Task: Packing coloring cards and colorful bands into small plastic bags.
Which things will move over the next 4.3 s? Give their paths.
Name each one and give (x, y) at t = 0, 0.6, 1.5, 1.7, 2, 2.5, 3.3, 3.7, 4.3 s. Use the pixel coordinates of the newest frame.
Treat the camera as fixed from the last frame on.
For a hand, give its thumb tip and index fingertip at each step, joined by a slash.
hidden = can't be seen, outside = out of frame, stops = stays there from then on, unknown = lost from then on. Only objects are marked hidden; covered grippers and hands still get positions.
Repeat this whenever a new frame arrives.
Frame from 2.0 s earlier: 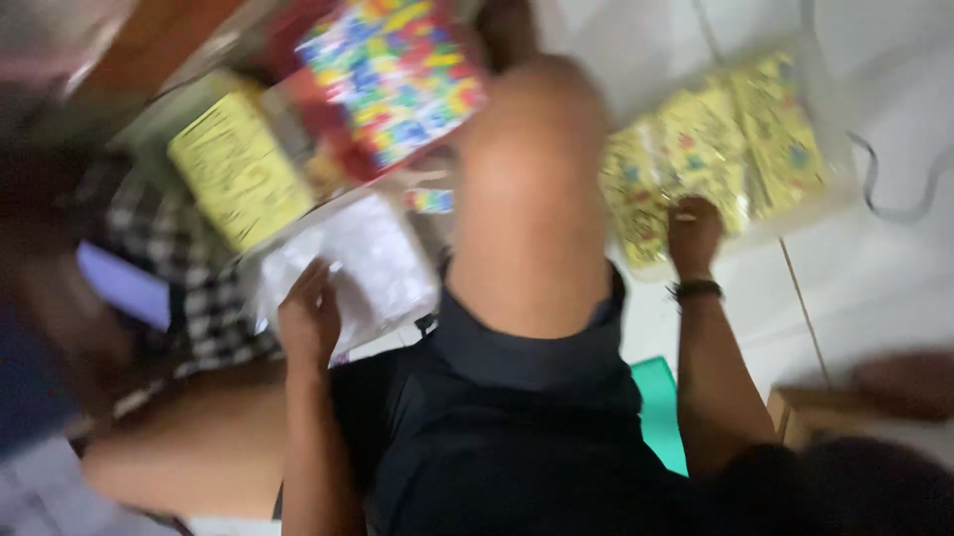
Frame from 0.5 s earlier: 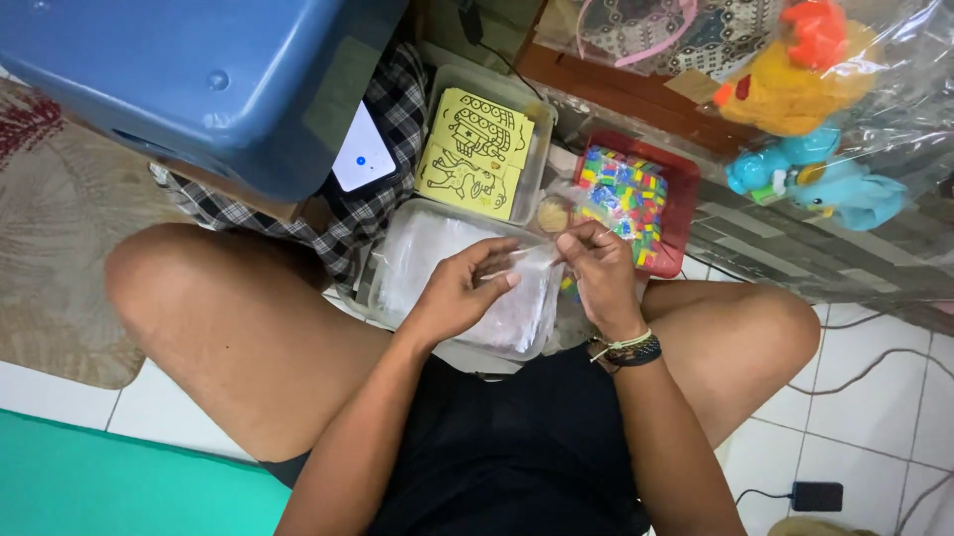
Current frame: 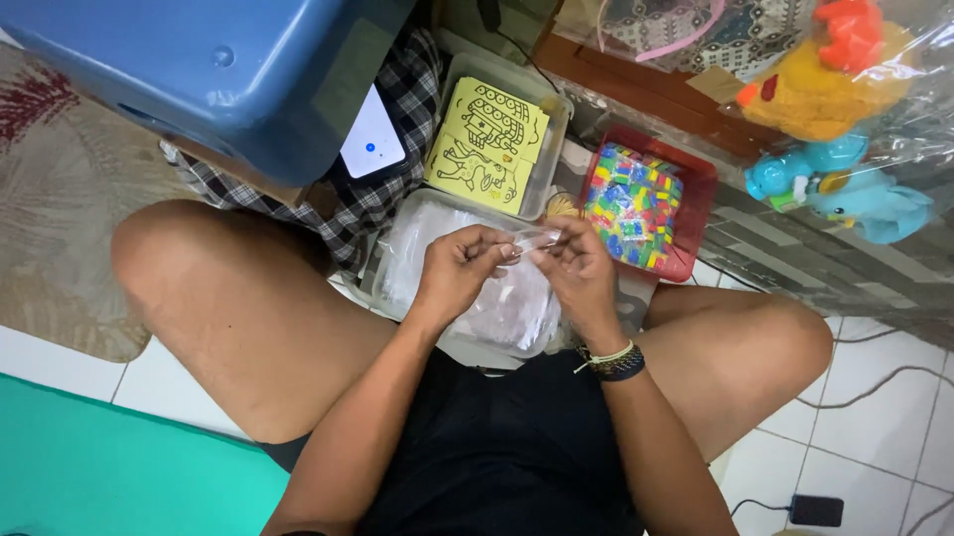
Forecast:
small clear plastic bag: (528, 243) (517, 249) (509, 210) (509, 209) (504, 214) (514, 242) (536, 251) (530, 246) (530, 225)
strip of colorful bands: (568, 288) (568, 288) (568, 288) (566, 280) (580, 271) (611, 254) (548, 242) (552, 243) (526, 232)
left hand: (507, 251)/(511, 239) (507, 259)/(509, 247) (490, 235)/(495, 225) (495, 236)/(496, 226) (497, 239)/(497, 229) (508, 254)/(510, 242) (525, 267)/(532, 253) (522, 261)/(527, 248) (524, 251)/(524, 238)
right hand: (534, 253)/(553, 227) (512, 270)/(519, 259) (585, 274)/(586, 272) (570, 287)/(577, 269) (567, 290)/(574, 271) (619, 251)/(626, 242) (557, 241)/(564, 231) (554, 244)/(564, 240) (550, 247)/(559, 223)

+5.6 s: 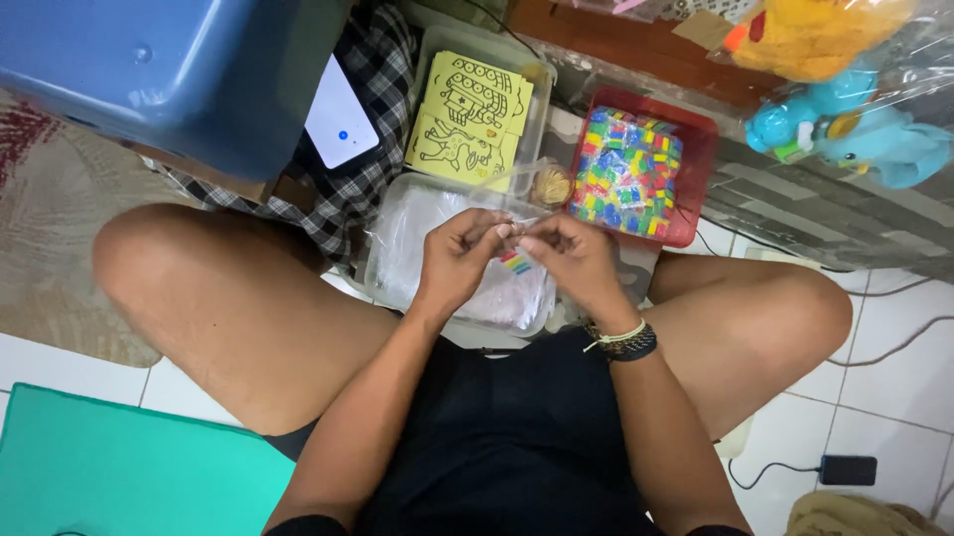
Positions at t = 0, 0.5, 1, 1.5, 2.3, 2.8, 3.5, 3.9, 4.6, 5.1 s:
small clear plastic bag: (514, 216) (518, 233) (513, 232) (497, 229) (511, 211) (543, 230) (563, 246) (558, 239) (551, 233) (549, 231)
strip of colorful bands: (514, 262) (510, 274) (500, 270) (490, 262) (518, 256) (539, 276) (553, 291) (548, 287) (542, 279) (543, 277)
yellow coloring card with a car drawing: hidden hidden hidden hidden hidden (675, 434) (675, 434) (675, 434) (675, 434) (666, 417)
left hand: (505, 228)/(508, 216) (512, 240)/(510, 229) (507, 236)/(511, 223) (496, 217)/(496, 209) (511, 211)/(507, 203) (538, 235)/(546, 239) (561, 251)/(565, 255) (555, 247)/(561, 245) (546, 236)/(551, 231) (543, 233)/(552, 234)
right hand: (519, 242)/(523, 238) (530, 233)/(536, 238) (520, 239)/(525, 230) (524, 251)/(527, 252) (639, 434)/(637, 430) (626, 449)/(626, 448) (639, 425)/(649, 415) (633, 428)/(652, 426) (650, 435)/(645, 435) (633, 421)/(639, 424)

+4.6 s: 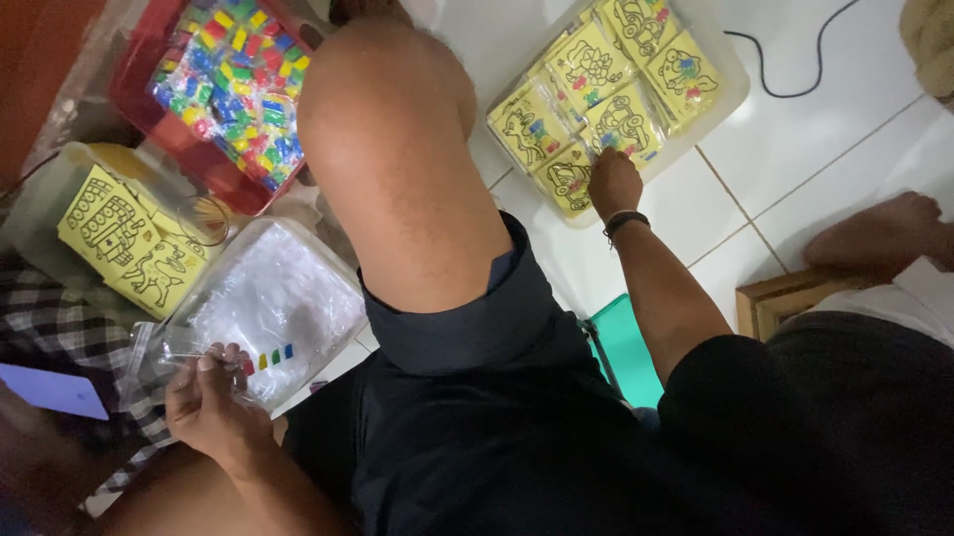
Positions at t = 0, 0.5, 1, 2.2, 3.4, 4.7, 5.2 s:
small clear plastic bag: (201, 357) (189, 370) (93, 419) outside outside outside outside
strip of colorful bands: (268, 359) (258, 366) (176, 411) outside outside outside outside
yellow coloring card with a car drawing: (568, 179) (556, 173) (558, 161) outside outside outside outside
strip of colorful bands: (575, 186) hidden hidden outside outside outside outside
left hand: (205, 363)/(195, 362) (195, 371)/(189, 372) (106, 425)/(91, 437) outside outside outside outside
right hand: (602, 165)/(603, 167) (571, 188)/(579, 180) (595, 154)/(596, 148) outside outside outside outside

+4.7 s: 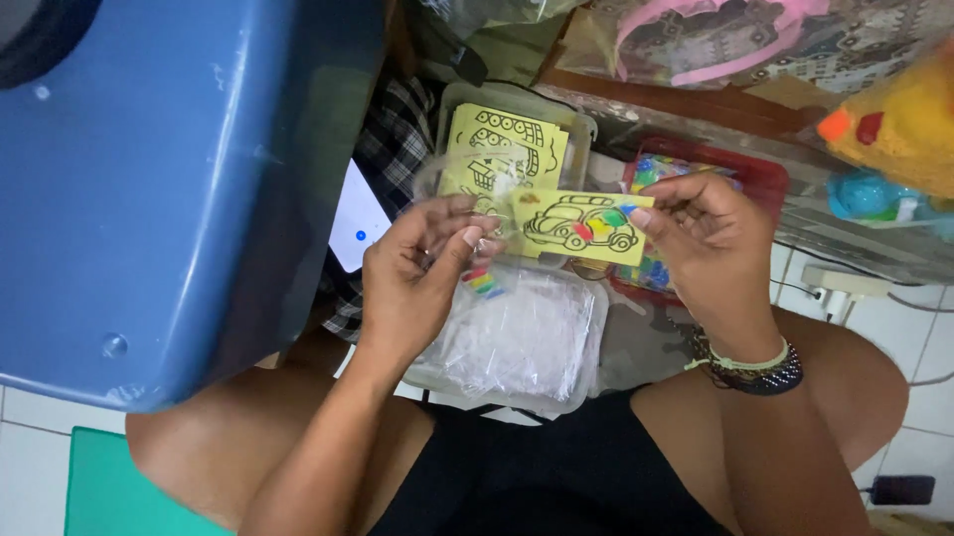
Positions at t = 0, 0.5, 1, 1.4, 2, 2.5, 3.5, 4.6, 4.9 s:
small clear plastic bag: (474, 216) (504, 258) (503, 256) (494, 253) (462, 272) (462, 269) (476, 281) (524, 319) (517, 298)
strip of colorful bands: (481, 281) (483, 305) (480, 302) (468, 297) hidden hidden (442, 335) hidden hidden
yellow coloring card with a car drawing: (581, 226) (559, 236) (555, 242) (555, 245) (536, 317) (517, 363) (526, 378) stops
strip of colorful bands: (605, 223) (556, 234) (542, 250) (552, 251) hidden hidden (492, 381) stops
left hand: (474, 237)/(477, 213) (504, 269)/(512, 268) (498, 262)/(503, 257) (490, 260)/(490, 253) (456, 275)/(460, 274) (445, 279)/(455, 266) (457, 292)/(464, 281) (493, 330)/(500, 318) (477, 318)/(486, 306)
right hand: (638, 221)/(650, 198) (590, 234)/(596, 221) (589, 228)/(590, 235) (585, 238)/(599, 239) (550, 332)/(560, 340) (554, 383)/(562, 394) (601, 282)/(594, 275) (571, 284)/(571, 278) (579, 284)/(575, 282)

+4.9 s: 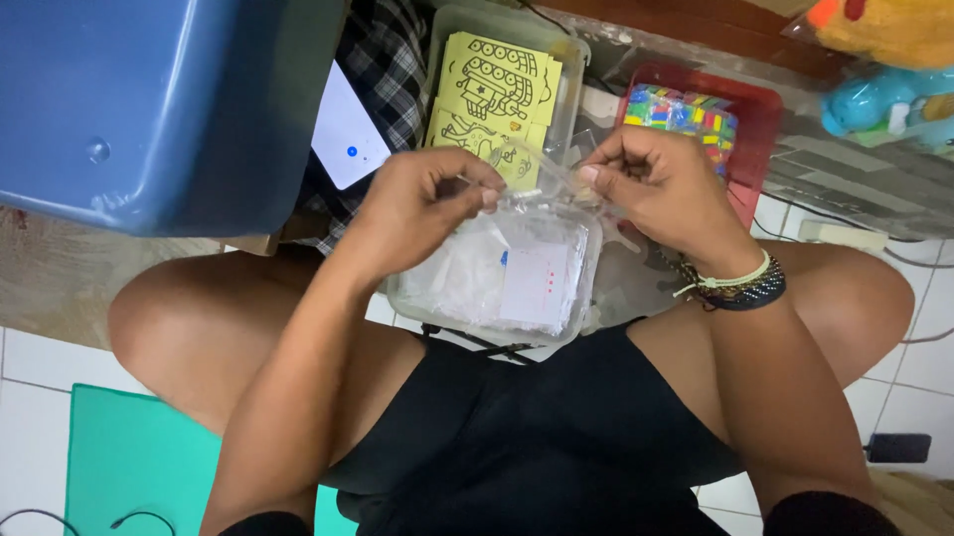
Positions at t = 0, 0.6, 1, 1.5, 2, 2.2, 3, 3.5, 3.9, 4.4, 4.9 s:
small clear plastic bag: (529, 186) (477, 146) (473, 145) (482, 146) (479, 144) (479, 146) (472, 140) (485, 145) (514, 177) (524, 199) (519, 218)
strip of colorful bands: hidden hidden hidden hidden (437, 205) (437, 204) (442, 201) (453, 210) (478, 228) (503, 243) (499, 258)
yellow coloring card with a car drawing: (537, 283) (537, 283) (537, 283) (537, 283) (537, 283) (537, 283) (531, 289) (602, 258) (663, 122) (637, 120) (592, 143)
left hand: (490, 201)/(499, 188) (448, 158)/(456, 145) (450, 158)/(457, 148) (454, 159)/(459, 147) (459, 161)/(467, 154) (458, 157)/(467, 151) (454, 151)/(463, 147) (466, 154)/(473, 143) (507, 188)/(516, 180) (525, 204)/(537, 189) (526, 211)/(529, 211)
right hand: (592, 178)/(588, 175) (532, 226)/(531, 224) (544, 244)/(516, 241) (520, 260)/(524, 245) (514, 263)/(519, 249) (516, 268)/(516, 243) (541, 272)/(537, 242) (674, 253)/(654, 226) (720, 133)/(759, 113) (690, 128)/(720, 111) (658, 137)/(682, 118)

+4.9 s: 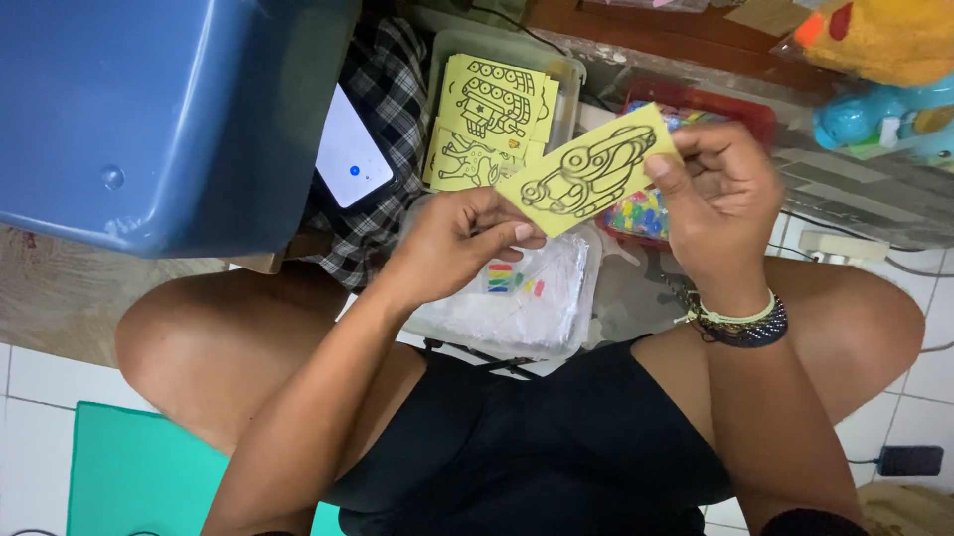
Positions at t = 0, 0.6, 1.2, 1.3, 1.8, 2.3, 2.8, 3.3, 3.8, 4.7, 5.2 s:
small clear plastic bag: (519, 238) (517, 233) (524, 228) (529, 228) (531, 231) (527, 228) (514, 221) (484, 182) (479, 184) stops
strip of colorful bands: (499, 277) (495, 272) (507, 265) (514, 267) (518, 282) (512, 281) (511, 272) (488, 232) (485, 235) stops
yellow coloring card with a car drawing: (589, 171) (549, 208) (559, 196) (565, 191) (558, 195) (533, 217) (509, 242) (477, 208) (470, 211) stops
strip of colorful bands: (528, 284) (528, 284) (528, 284) (528, 284) (528, 284) (528, 284) (528, 284) (528, 284) (506, 280) (498, 285) (501, 278)
left hand: (525, 232)/(529, 231) (520, 230)/(526, 225) (520, 233)/(539, 206) (517, 229)/(538, 202) (522, 225)/(534, 219) (516, 228)/(527, 228) (513, 225)/(531, 205) (472, 184)/(479, 163) (471, 188)/(478, 166) stops
right hand: (653, 162)/(677, 144) (600, 178)/(604, 164) (586, 185)/(594, 167) (593, 180)/(602, 161) (594, 175)/(607, 139) (577, 192)/(574, 177) (548, 220)/(544, 201) (551, 248)/(548, 243) (523, 285)/(525, 261) (509, 287)/(508, 269) (524, 281)/(510, 269)

